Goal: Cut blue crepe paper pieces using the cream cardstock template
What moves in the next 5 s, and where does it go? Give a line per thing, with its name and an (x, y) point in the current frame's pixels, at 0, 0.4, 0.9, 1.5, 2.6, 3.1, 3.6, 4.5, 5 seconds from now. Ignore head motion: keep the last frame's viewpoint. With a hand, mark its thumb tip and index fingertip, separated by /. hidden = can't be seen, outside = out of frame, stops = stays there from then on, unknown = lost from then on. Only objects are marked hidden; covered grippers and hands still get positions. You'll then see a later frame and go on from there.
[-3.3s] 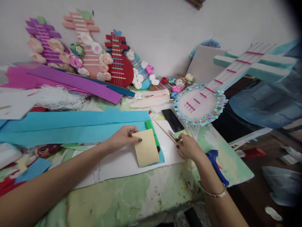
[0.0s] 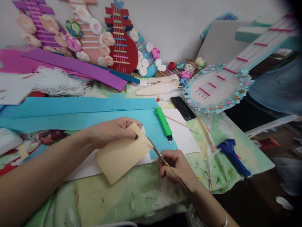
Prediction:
cream cardstock template: (124, 154) (124, 153) (123, 155) (123, 154) (122, 155) (123, 155) (125, 159) (128, 164) (129, 171)
gold-handled scissors: (163, 161) (163, 160) (163, 161) (163, 161) (163, 162) (164, 161) (165, 165) (164, 166) (165, 168)
left hand: (140, 141)/(133, 137) (140, 142)/(134, 137) (140, 142)/(134, 140) (139, 140)/(132, 137) (139, 142)/(132, 138) (139, 142)/(133, 141) (141, 144)/(136, 142) (144, 149)/(137, 146) (148, 150)/(145, 153)
right hand: (158, 173)/(164, 172) (157, 173)/(164, 173) (157, 172)/(164, 172) (158, 174)/(165, 173) (150, 174)/(165, 172) (151, 171)/(165, 171) (151, 173)/(164, 171) (148, 169)/(166, 173) (158, 171)/(164, 172)

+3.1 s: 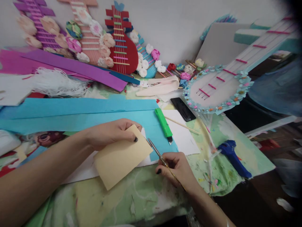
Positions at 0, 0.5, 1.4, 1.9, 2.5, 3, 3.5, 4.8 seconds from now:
cream cardstock template: (122, 157) (126, 161) (128, 166) (129, 173) (128, 178) (127, 179) (126, 178) (142, 131)
gold-handled scissors: (164, 163) (165, 167) (164, 168) (165, 170) (165, 172) (164, 172) (164, 163) (185, 134)
left hand: (139, 143)/(133, 142) (141, 146)/(136, 144) (144, 151)/(137, 148) (148, 152)/(145, 154) (147, 158)/(144, 159) (147, 159)/(143, 159) (148, 156)/(143, 157) (144, 119)/(139, 122)
right hand: (151, 173)/(166, 173) (151, 175)/(165, 173) (148, 171)/(166, 175) (158, 173)/(164, 174) (152, 173)/(160, 175) (152, 175)/(164, 177) (157, 171)/(166, 174) (181, 138)/(181, 132)

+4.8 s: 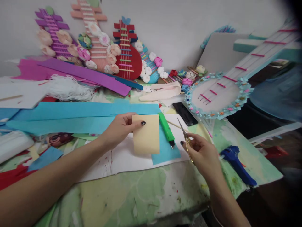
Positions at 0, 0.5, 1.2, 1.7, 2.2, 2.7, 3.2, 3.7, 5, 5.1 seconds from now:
cream cardstock template: (146, 134) (147, 136) (140, 147) (149, 138) (157, 129) (135, 133) (117, 135) (110, 129) stops
green utility knife: (167, 129) (167, 129) (167, 129) (167, 129) (167, 129) (167, 129) (171, 124) (179, 122) (183, 123) (183, 123)
gold-handled scissors: (187, 138) (197, 135) (199, 138) stops
blue crepe paper sheet: (94, 119) (94, 119) (94, 119) (94, 119) (94, 119) (94, 119) (94, 119) (94, 119) (114, 118) (114, 118)
left hand: (147, 123)/(142, 125) (145, 123)/(143, 119) (144, 120)/(142, 119) (140, 119)/(139, 120) (134, 111)/(133, 114) (137, 117)/(135, 119) (124, 119)/(125, 119) (146, 134)/(148, 126) (139, 110)/(134, 106) (138, 110)/(133, 107)
right hand: (183, 142)/(183, 136) (200, 141)/(199, 139) (148, 146)/(158, 153) (157, 137)/(156, 139) (164, 130)/(162, 134) (164, 127)/(163, 131) (169, 122)/(171, 117) (180, 123)/(179, 123) (165, 127)/(165, 127) (165, 127)/(165, 127)

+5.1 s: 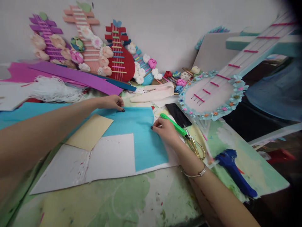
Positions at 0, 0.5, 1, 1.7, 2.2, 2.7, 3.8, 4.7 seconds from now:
blue crepe paper sheet: (97, 120) (94, 112) (93, 112) (92, 112) (93, 111) (92, 110) (102, 113) (92, 112)
left hand: (126, 111)/(122, 109) (121, 101)/(117, 97) (121, 99)/(116, 94) (121, 98)/(115, 94) (120, 98)/(115, 94) (121, 96)/(118, 93) (146, 171)/(156, 148) (143, 150)/(150, 150)
right hand: (154, 129)/(154, 129) (153, 128)/(155, 128) (150, 132)/(157, 132) (149, 133)/(157, 134) unknown

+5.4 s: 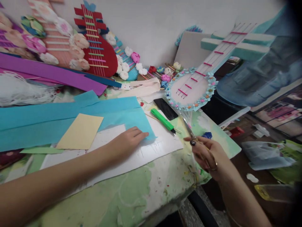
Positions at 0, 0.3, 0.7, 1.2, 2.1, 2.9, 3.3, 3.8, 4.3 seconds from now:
gold-handled scissors: (194, 139) (175, 160) (173, 174) (171, 175) (171, 173) (169, 173) stops
blue crepe paper sheet: (75, 115) (75, 117) (88, 116) (95, 118) stops
left hand: (140, 137)/(148, 136) (145, 142)/(149, 143) (146, 152)/(151, 152) (147, 162)/(152, 161) (149, 163)/(151, 162) (151, 165)/(151, 166) stops
right hand: (187, 143)/(185, 142) (173, 153)/(168, 169) (171, 167)/(169, 188) (166, 166)/(165, 188) (161, 171)/(169, 188) (163, 166)/(168, 192) (160, 164)/(167, 190) stops

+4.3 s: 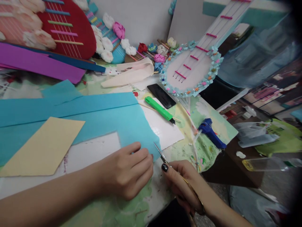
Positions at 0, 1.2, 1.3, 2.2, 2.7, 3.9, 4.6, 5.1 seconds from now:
gold-handled scissors: (169, 166) (164, 160) (164, 160) (165, 160) (162, 155) (161, 155) (160, 152) (158, 149)
blue crepe paper sheet: (58, 115) (54, 115) (54, 115) (55, 115) (54, 115) (53, 115) (51, 116) (50, 115)
left hand: (151, 172)/(150, 168) (150, 175)/(150, 171) (150, 175)/(150, 171) (149, 176)/(150, 171) (149, 176)/(149, 173) (150, 176)/(150, 173) (151, 177)/(150, 175) (150, 179)/(149, 176)
right hand: (161, 165)/(169, 188) (157, 156)/(165, 181) (156, 156)/(165, 180) (159, 153)/(165, 178) (154, 148)/(166, 176) (153, 149)/(159, 171) (153, 143)/(160, 169) (151, 142)/(157, 163)

